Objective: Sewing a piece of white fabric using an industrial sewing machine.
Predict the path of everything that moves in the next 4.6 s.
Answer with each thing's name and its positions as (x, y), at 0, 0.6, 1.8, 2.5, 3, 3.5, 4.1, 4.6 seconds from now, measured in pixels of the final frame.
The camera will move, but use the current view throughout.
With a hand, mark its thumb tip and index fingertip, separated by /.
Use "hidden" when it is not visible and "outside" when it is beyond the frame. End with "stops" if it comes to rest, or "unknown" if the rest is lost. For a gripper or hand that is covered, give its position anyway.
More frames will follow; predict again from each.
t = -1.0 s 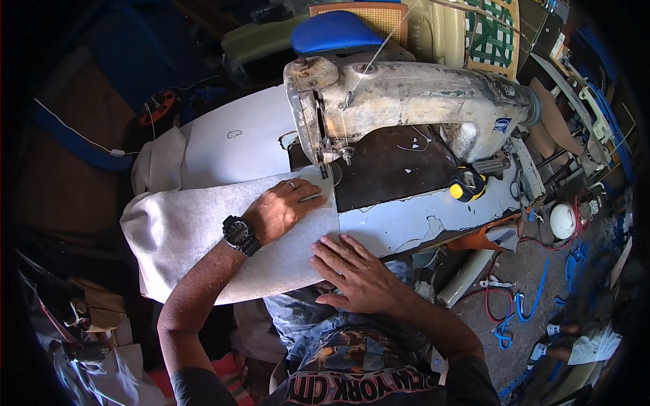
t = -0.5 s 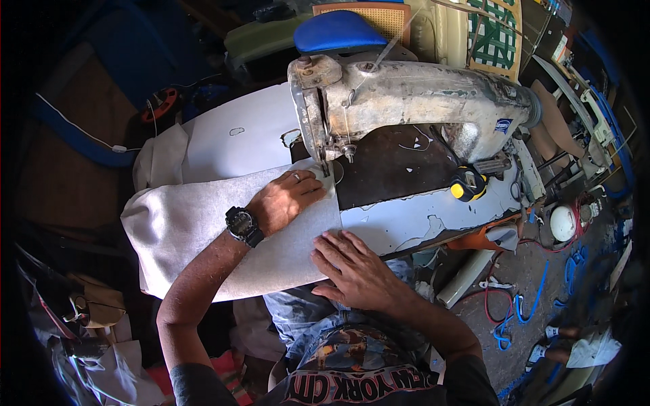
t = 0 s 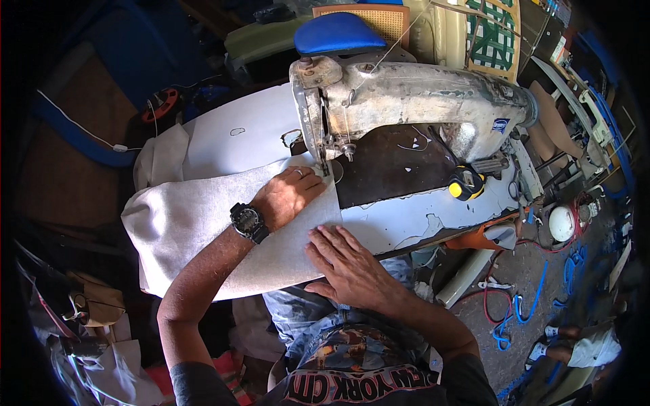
left hand: (304, 196)/(321, 182) (306, 195)/(319, 181) (306, 191)/(317, 179) (311, 192)/(314, 182) (315, 190)/(316, 183) (315, 189)/(317, 181) (311, 201)/(316, 189) (314, 202)/(316, 190)
right hand: (306, 290)/(311, 245) (305, 290)/(310, 245) (301, 291)/(303, 241) (290, 294)/(300, 233) (285, 295)/(296, 231) (281, 285)/(294, 226) (286, 287)/(296, 234) (284, 287)/(295, 234)

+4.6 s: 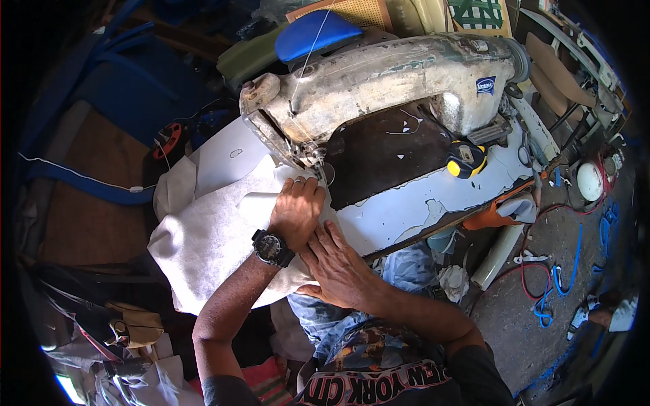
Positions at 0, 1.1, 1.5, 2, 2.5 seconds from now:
left hand: (315, 206)/(315, 195) (322, 217)/(324, 208) (322, 216)/(325, 201) (318, 216)/(325, 203) (318, 219)/(325, 205)

